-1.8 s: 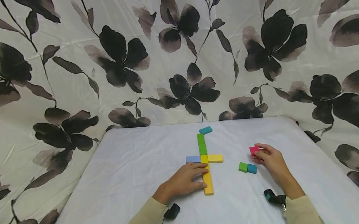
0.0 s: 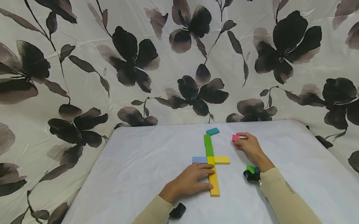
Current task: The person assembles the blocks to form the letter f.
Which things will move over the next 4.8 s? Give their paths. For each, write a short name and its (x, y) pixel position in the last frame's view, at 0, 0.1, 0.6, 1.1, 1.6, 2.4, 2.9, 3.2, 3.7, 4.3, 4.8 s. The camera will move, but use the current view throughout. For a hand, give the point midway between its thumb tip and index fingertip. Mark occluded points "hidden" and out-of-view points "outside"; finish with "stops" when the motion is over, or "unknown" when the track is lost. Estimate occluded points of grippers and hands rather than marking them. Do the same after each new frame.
small red block: (236, 138) (235, 138) (232, 135) (230, 135) (228, 133) (224, 130) stops
right hand: (229, 136) (229, 136) (227, 133) (225, 132) (223, 131) (220, 128) (219, 129) (218, 130) (219, 130) (220, 129) (225, 130)

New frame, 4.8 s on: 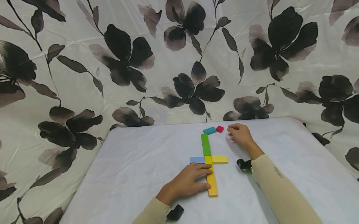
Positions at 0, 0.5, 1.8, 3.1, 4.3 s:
right hand: (222, 128) (226, 136) (240, 156) (240, 161) (242, 153)

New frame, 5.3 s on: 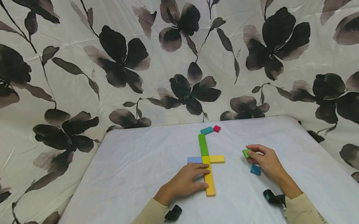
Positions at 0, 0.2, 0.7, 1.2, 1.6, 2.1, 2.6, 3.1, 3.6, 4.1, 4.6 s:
small green block: (247, 154) (246, 152) (239, 147) (232, 141) (229, 138) (227, 135) (225, 135) (223, 134) stops
right hand: (240, 147) (239, 147) (231, 145) (226, 139) (223, 136) (221, 133) (219, 134) (218, 132) (218, 131) stops

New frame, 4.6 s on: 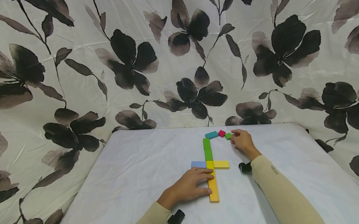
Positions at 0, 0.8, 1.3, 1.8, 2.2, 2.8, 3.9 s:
small blue block: (261, 176) (261, 176) (261, 176) (261, 176) (261, 176) (260, 175) (256, 167)
right hand: (225, 134) (232, 135) (241, 151) (246, 160) (249, 168) (250, 172) (247, 163)

